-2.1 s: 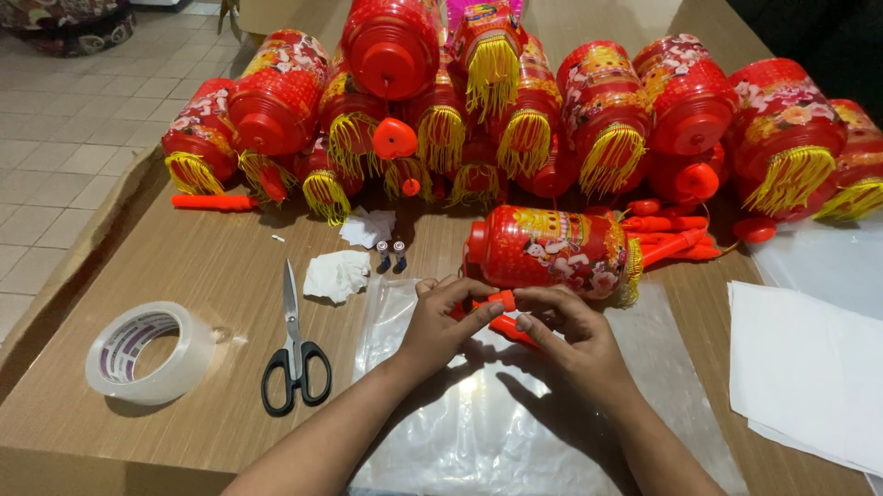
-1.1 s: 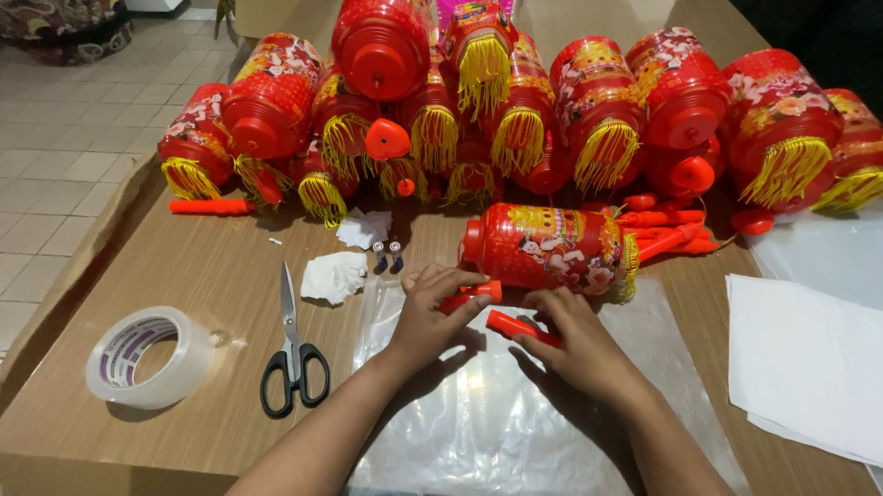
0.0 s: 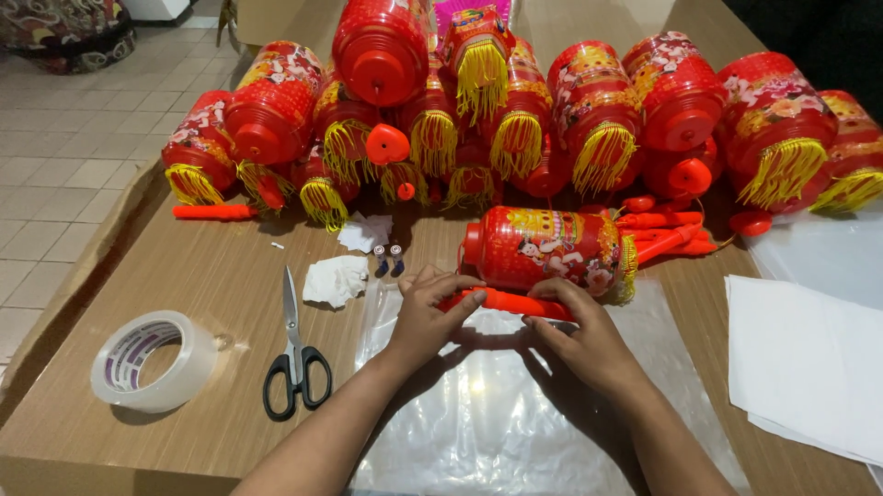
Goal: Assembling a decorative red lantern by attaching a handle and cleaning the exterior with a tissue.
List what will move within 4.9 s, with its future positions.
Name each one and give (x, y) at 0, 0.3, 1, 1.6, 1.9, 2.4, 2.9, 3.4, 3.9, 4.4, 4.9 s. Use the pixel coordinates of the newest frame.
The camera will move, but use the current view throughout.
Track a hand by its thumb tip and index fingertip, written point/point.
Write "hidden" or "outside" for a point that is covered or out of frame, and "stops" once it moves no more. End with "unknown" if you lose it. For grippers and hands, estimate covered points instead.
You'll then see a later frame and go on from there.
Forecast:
right hand: (530, 324)/(528, 296) (531, 324)/(530, 294) (529, 325)/(524, 295) (527, 309)/(516, 293) (527, 333)/(525, 305) (530, 312)/(519, 294) (542, 299)/(523, 309) (535, 303)/(531, 332) (521, 322)/(533, 298) (536, 298)/(532, 329) (529, 317)/(527, 313)

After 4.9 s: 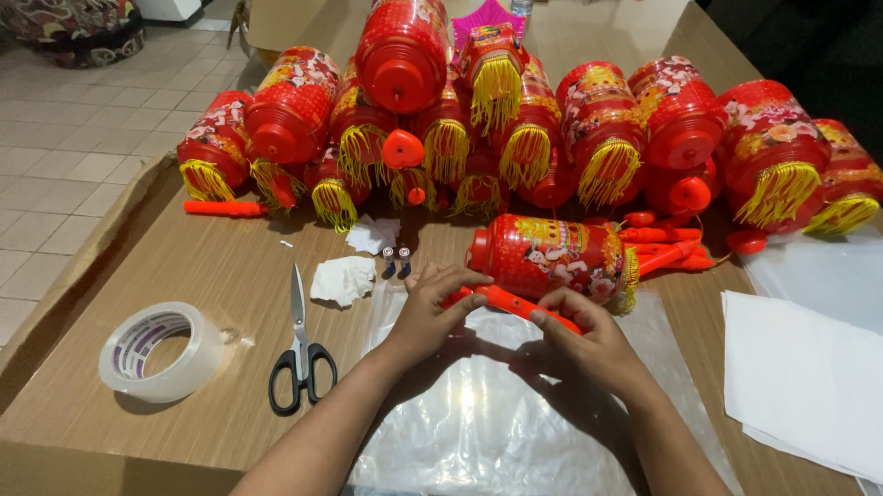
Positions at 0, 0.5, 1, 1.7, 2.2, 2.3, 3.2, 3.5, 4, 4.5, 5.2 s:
red floral lantern with yellow tassel: (553, 259) (553, 259) (553, 259) (553, 259) (553, 259) (553, 259) (558, 272) (568, 271) stops
red plastic handle tube: (531, 311) (528, 319) (519, 318) (520, 323) (541, 307) (548, 307) (569, 297) (539, 303) (518, 317) (515, 315) (535, 320)
small red handle cap: (480, 292) (477, 297) (482, 296) (484, 305) (480, 297) (498, 328) (571, 352) (561, 355) (552, 345) hidden hidden
red heart-shaped ornament on cord: (457, 296) (455, 301) (461, 302) (463, 309) (456, 305) (469, 319) (519, 356) (523, 354) (516, 355) (525, 351) (535, 352)
crumpled white tissue: (342, 281) (342, 281) (342, 281) (342, 281) (342, 281) (342, 281) (409, 258) (437, 249) (474, 291) (487, 302) (512, 297)
left hand: (487, 299)/(491, 281) (489, 300)/(488, 291) (492, 309)/(494, 292) (497, 315)/(501, 299) (489, 311)/(488, 289) (494, 316)/(492, 285) (339, 251)/(339, 237) (428, 270)/(437, 249) (468, 291)/(481, 278) (477, 291)/(491, 289) (527, 345)/(530, 327)
right hand: (535, 321)/(533, 317) (531, 324)/(521, 321) (533, 320)/(525, 341) (524, 327)/(512, 327) (548, 316)/(550, 290) (556, 313)/(557, 292) (566, 321)/(577, 285) (542, 328)/(542, 292) (529, 340)/(519, 312) (521, 335)/(512, 307) (528, 337)/(525, 300)

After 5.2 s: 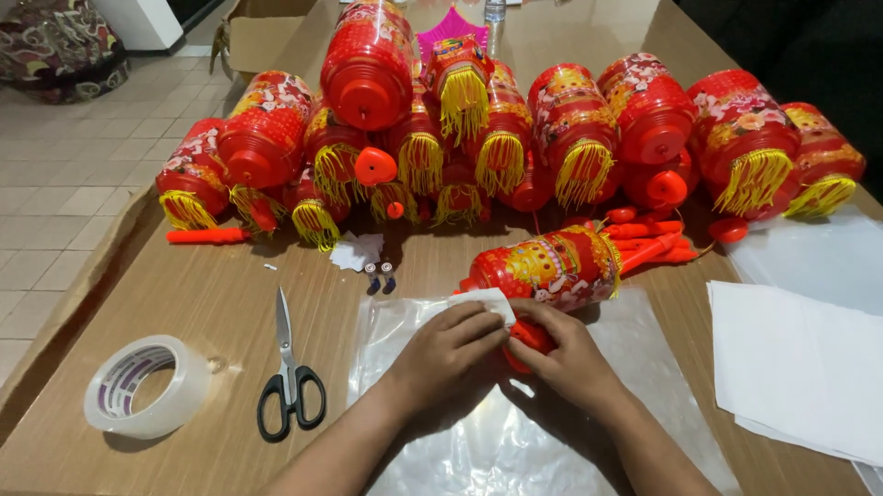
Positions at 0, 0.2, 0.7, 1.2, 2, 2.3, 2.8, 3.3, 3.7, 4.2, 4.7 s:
red plastic handle tube: (513, 327) (516, 328) (505, 327) (487, 340) (477, 327) (477, 327) (484, 326) (483, 336) (474, 319) (501, 306) (506, 333)
small red handle cap: hidden hidden (543, 333) (526, 344) (526, 325) (526, 325) (527, 322) (526, 306) (524, 294) (523, 280) (472, 309)
red heart-shaped ornament on cord: (517, 358) (512, 351) (520, 351) (517, 351) (512, 350) (511, 347) (510, 347) (503, 325) (493, 310) (488, 271) (458, 316)
crumpled white tissue: (486, 306) (484, 305) (486, 325) (476, 327) (442, 311) (441, 312) (468, 323) (481, 330) (457, 311) (480, 324) (455, 291)
left hand: (505, 353)/(507, 334) (498, 347)/(504, 330) (476, 339)/(492, 306) (476, 322)/(455, 336) (453, 302)/(437, 337) (451, 303)/(440, 334) (483, 320)/(457, 327) (482, 318)/(468, 348) (462, 302)/(451, 321) (485, 322)/(478, 316) (453, 304)/(456, 281)
right hand: (510, 343)/(505, 306) (511, 342)/(511, 319) (517, 343)/(507, 319) (501, 355)/(504, 344) (508, 333)/(505, 319) (505, 340)/(507, 321) (508, 349)/(507, 319) (506, 355)/(498, 346) (509, 332)/(508, 319) (509, 309)/(499, 302) (497, 341)/(500, 327)

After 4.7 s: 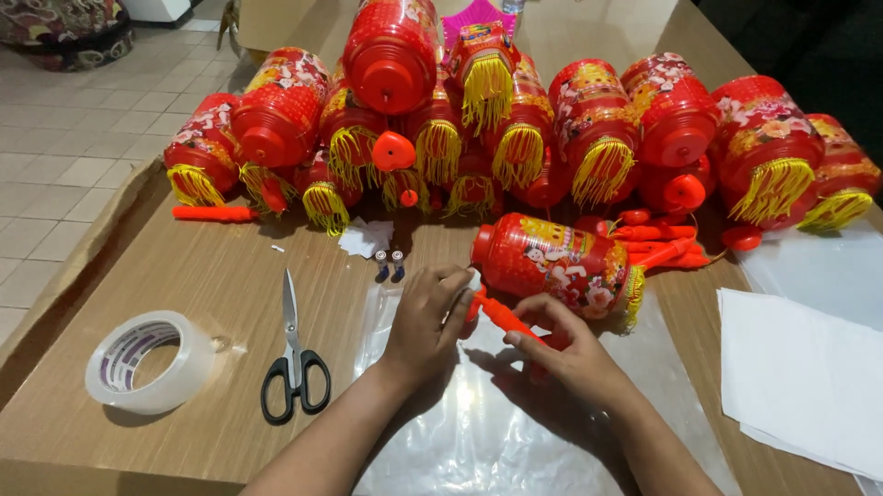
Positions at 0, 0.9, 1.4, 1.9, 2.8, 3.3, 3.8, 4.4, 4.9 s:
red plastic handle tube: (519, 329) (527, 348) (521, 335) (524, 335) (531, 331) (529, 323) (533, 326) (533, 325) (521, 340)
small red handle cap: (486, 303) hidden hidden hidden hidden hidden hidden hidden (474, 329)
crumpled white tissue: (472, 284) (487, 325) (481, 319) (475, 309) (483, 315) (470, 305) (475, 312) (473, 311) (470, 300)
left hand: (468, 297)/(472, 274) (491, 318)/(503, 312) (486, 311)/(491, 315) (482, 305)/(477, 315) (493, 316)/(495, 303) (480, 305)/(485, 301) (489, 316)/(490, 300) (485, 307)/(492, 299) (477, 300)/(488, 287)

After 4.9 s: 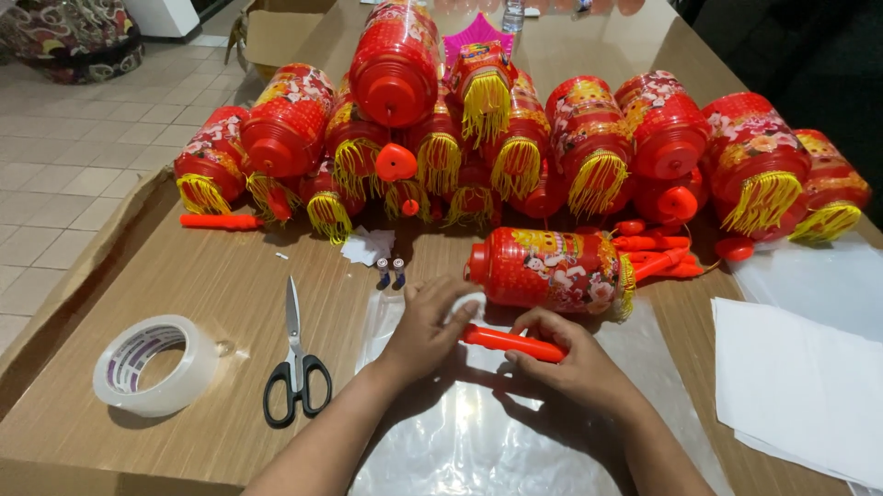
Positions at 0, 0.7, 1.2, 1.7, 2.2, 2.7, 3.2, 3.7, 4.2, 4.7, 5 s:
red floral lantern with yellow tassel: (550, 270) (550, 270) (550, 270) (559, 279) (561, 280) (560, 285) (561, 283) (559, 273) stops
red plastic handle tube: (517, 344) (536, 312) (539, 314) (521, 346) (508, 342) (482, 390) (469, 418) (457, 427) (453, 430) (498, 442) (510, 441)
small red handle cap: (472, 333) (491, 348) (505, 358) hidden hidden hidden (523, 418) (506, 402) (494, 383) (502, 379) (508, 375)
red heart-shaped ornament on cord: hidden hidden (486, 339) (500, 353) (514, 369) (529, 385) (530, 364) (507, 346) (507, 332) (508, 317) (516, 309)
crumpled white tissue: (468, 306) (501, 332) (464, 300) (490, 321) (466, 307) (420, 275) (444, 283) (462, 287) (512, 319) (497, 297) (511, 312)
left hand: (474, 305)/(485, 293) (511, 335)/(506, 334) (468, 293)/(469, 303) (488, 325)/(501, 308) (472, 308)/(454, 328) (410, 280)/(424, 278) (448, 287)/(452, 281) (459, 292)/(468, 285) (507, 338)/(518, 310) (491, 317)/(502, 286) (507, 342)/(521, 308)
right hand: (508, 358)/(513, 343) (521, 333)/(520, 313) (546, 313)/(531, 293) (506, 351)/(504, 337) (503, 358)/(497, 336) (492, 413)/(490, 388) (494, 382)/(495, 362) (490, 379)/(510, 342) (522, 317)/(495, 308) (538, 306)/(505, 300) (541, 306)/(514, 291)

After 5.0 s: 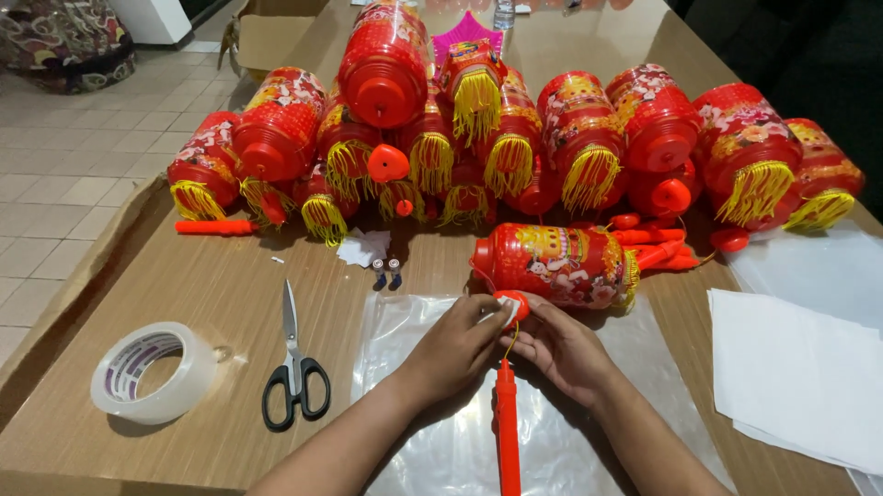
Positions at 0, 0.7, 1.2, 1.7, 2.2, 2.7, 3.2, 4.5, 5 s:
small red handle cap: (505, 372) (514, 367) (518, 373) (500, 385) (498, 376) (491, 379) (488, 383) (491, 378) (485, 389)
red heart-shaped ornament on cord: (512, 306) (514, 306) (513, 312) (510, 315) (506, 317) (497, 321) hidden (501, 318) (495, 330)
crumpled white tissue: (506, 309) (501, 303) (491, 298) (510, 315) (495, 307) (491, 302) (504, 317) (489, 306) (490, 306)
left hand: (503, 338)/(516, 304) (493, 330)/(508, 298) (483, 315)/(496, 283) (506, 340)/(515, 319) (492, 327)/(494, 311) (482, 315)/(488, 300) (499, 335)/(506, 317) (481, 325)/(488, 310) (482, 318)/(486, 308)
right hand: (536, 302)/(509, 287) (538, 298)/(513, 285) (519, 306)/(514, 291) (520, 313)/(503, 296) (519, 313)/(509, 293) (512, 317)/(503, 302) (511, 321)/(503, 306) (519, 314)/(513, 303) (510, 322)/(503, 313)

